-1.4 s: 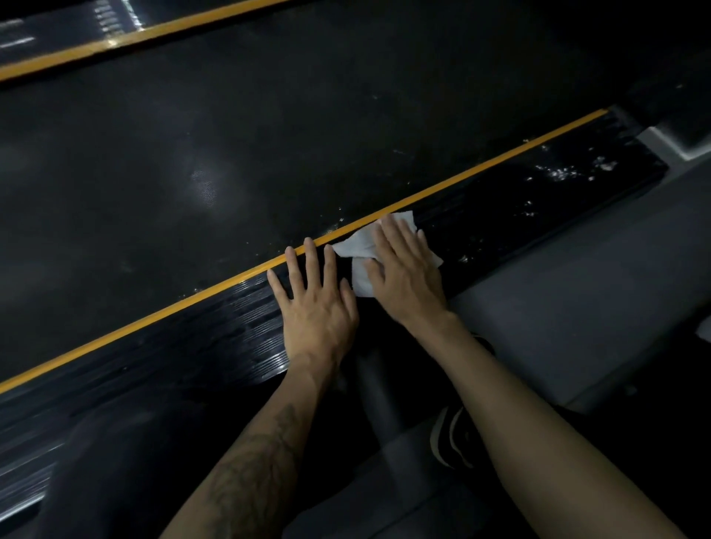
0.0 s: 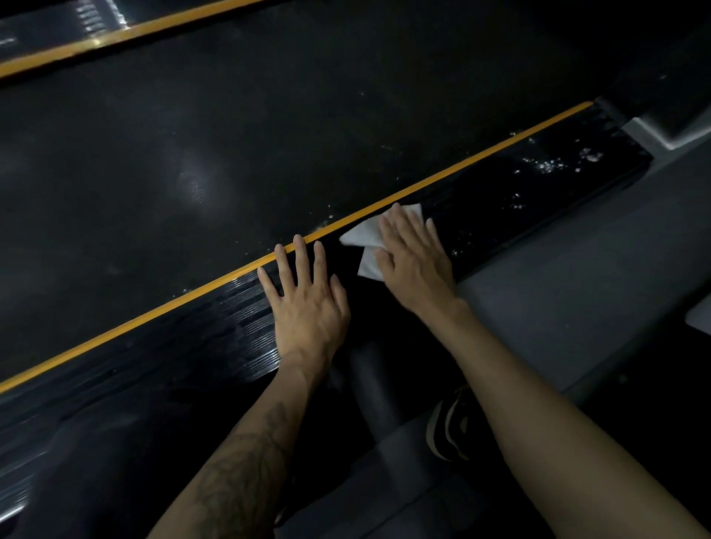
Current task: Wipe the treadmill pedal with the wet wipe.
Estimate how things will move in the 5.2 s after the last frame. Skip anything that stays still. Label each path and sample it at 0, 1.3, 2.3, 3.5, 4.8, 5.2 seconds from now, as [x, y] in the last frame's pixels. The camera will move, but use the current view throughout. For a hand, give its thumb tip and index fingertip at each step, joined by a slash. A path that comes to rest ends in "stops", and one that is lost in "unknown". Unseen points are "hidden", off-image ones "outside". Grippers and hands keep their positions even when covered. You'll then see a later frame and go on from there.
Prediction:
white wet wipe: [389, 239] [391, 261] [420, 253] [405, 269] [413, 275] [415, 270]
left hand: [334, 276]/[315, 243] [334, 277]/[314, 243] [335, 276]/[314, 244] [351, 279]/[335, 244] [362, 268]/[340, 234] [361, 269]/[340, 234]
right hand: [382, 247]/[391, 218] [381, 273]/[398, 242] [406, 260]/[431, 235] [396, 278]/[416, 246] [406, 285]/[423, 252] [410, 279]/[427, 249]

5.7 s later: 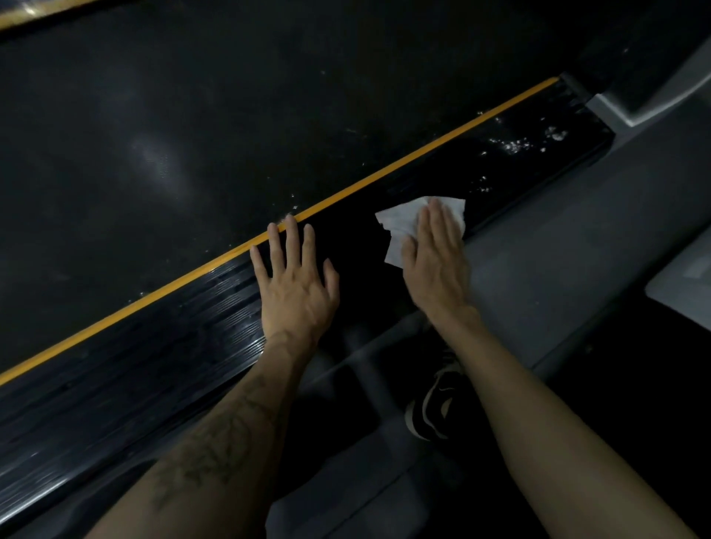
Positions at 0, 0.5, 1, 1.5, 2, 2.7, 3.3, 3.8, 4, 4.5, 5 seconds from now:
white wet wipe: [420, 229] [398, 231] [384, 248] [400, 225] [398, 219] [379, 223] [389, 200] [387, 193] [353, 205] [361, 207] [377, 195]
left hand: [327, 261]/[304, 226] [327, 260]/[304, 226] [327, 260]/[304, 225] [327, 260]/[304, 225] [327, 260]/[304, 226] [327, 261]/[306, 226] [327, 260]/[306, 226] [327, 261]/[306, 226] [327, 261]/[306, 226] [327, 261]/[306, 227] [331, 261]/[321, 224]
right hand: [407, 235]/[431, 209] [382, 239]/[401, 208] [378, 263]/[385, 229] [393, 244]/[400, 209] [380, 230]/[401, 196] [357, 241]/[374, 204] [370, 205]/[385, 176] [370, 197]/[382, 172] [335, 211]/[337, 189] [348, 214]/[352, 187] [364, 206]/[378, 170]

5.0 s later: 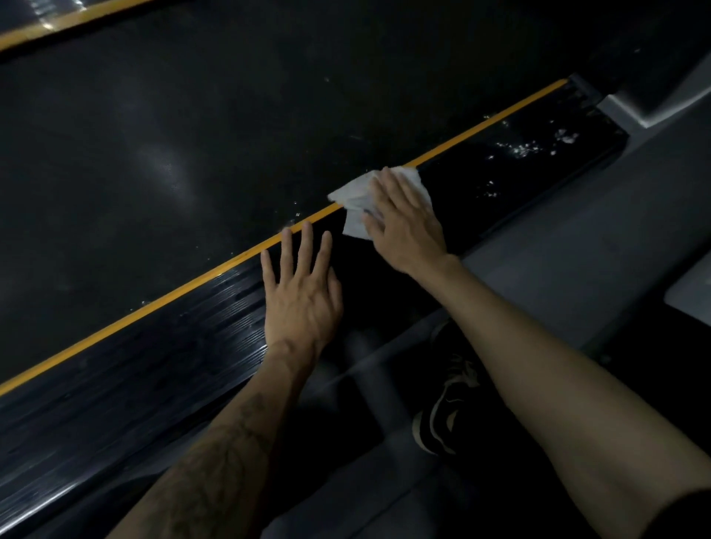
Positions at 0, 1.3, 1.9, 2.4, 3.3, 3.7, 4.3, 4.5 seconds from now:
white wet wipe: [380, 201] [401, 204] [410, 187] [414, 186] [407, 211] [414, 203] [407, 216] [426, 201]
left hand: [333, 269]/[323, 232] [362, 242]/[341, 209] [363, 245]/[348, 211] stops
right hand: [367, 212]/[381, 176] [390, 215]/[396, 182] [391, 197]/[406, 161] [398, 194]/[404, 163] [390, 223]/[401, 191] [400, 212]/[407, 180] [388, 223]/[402, 193] [415, 207]/[420, 178]

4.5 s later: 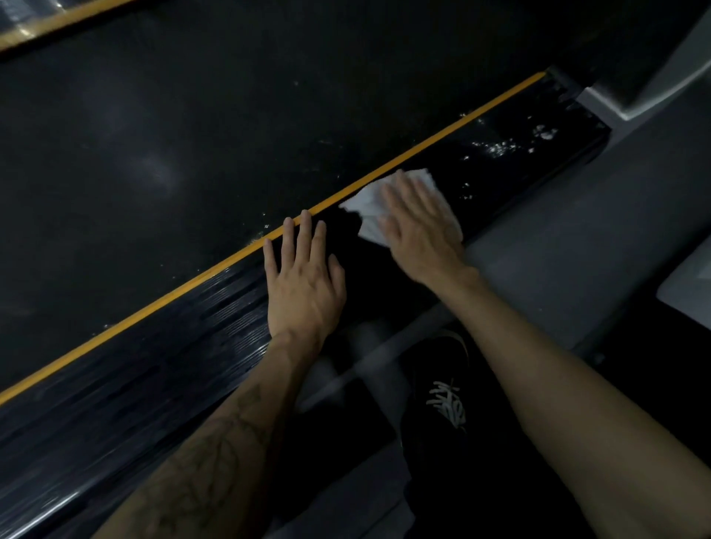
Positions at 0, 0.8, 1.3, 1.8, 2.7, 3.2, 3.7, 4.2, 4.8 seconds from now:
white wet wipe: [398, 207] [416, 208] [388, 235] [416, 227] [446, 213] [428, 222] [437, 210] [452, 196] [425, 222]
left hand: [332, 255]/[316, 221] [335, 256]/[325, 221] [337, 256]/[330, 222] [358, 236]/[344, 209] [382, 231]/[363, 197] stops
right hand: [385, 214]/[392, 182] [400, 215]/[421, 184] [372, 251]/[394, 212] [407, 237]/[423, 201] [438, 221]/[454, 190] [421, 234]/[437, 200] [432, 218]/[446, 186] [443, 203]/[460, 175] [424, 232]/[427, 200]

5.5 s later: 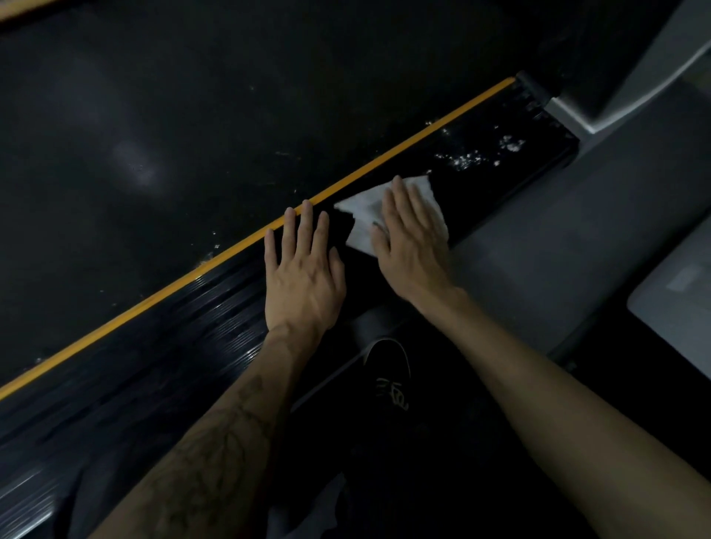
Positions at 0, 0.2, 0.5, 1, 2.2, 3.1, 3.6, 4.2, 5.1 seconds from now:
white wet wipe: [391, 214] [401, 216] [391, 219] [392, 221] [362, 201] [394, 171] [375, 199] [397, 189] [396, 209]
right hand: [378, 222]/[394, 186] [392, 227]/[399, 191] [378, 233]/[390, 194] [379, 237]/[387, 196] [352, 214]/[347, 182] [377, 187]/[378, 162] [361, 212]/[364, 179] [374, 196]/[400, 161] [381, 218]/[404, 183]

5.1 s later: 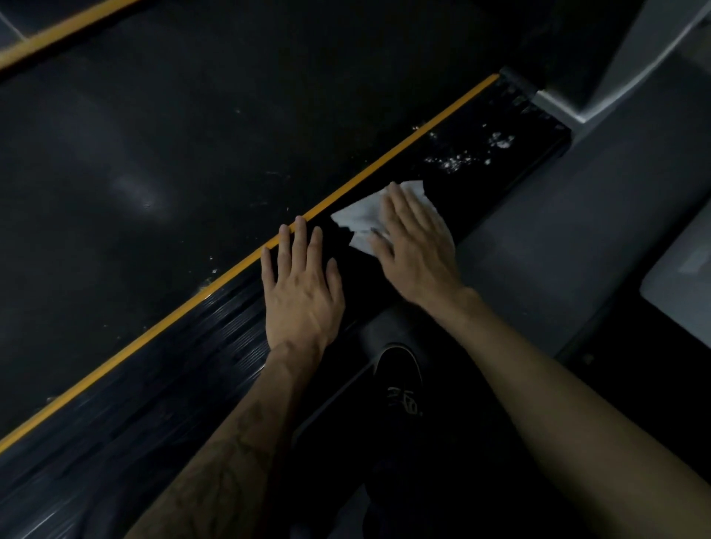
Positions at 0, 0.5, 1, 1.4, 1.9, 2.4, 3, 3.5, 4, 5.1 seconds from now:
white wet wipe: [389, 218] [415, 200] [414, 223] [432, 215] [451, 200] [433, 218] [462, 186] [454, 192] [452, 183] [449, 186]
left hand: [330, 259]/[312, 227] [342, 258]/[323, 229] [389, 245]/[351, 208] [414, 275]/[358, 211] [415, 266]/[366, 209] [420, 263]/[366, 204] [424, 260]/[369, 201] stops
right hand: [374, 229]/[395, 191] [405, 210]/[420, 178] [410, 242]/[417, 210] [436, 228]/[439, 197] [448, 209]/[456, 180] [431, 234]/[437, 202] [454, 197]/[467, 172] [447, 192]/[462, 171] [442, 192]/[450, 166] [428, 208]/[426, 171]

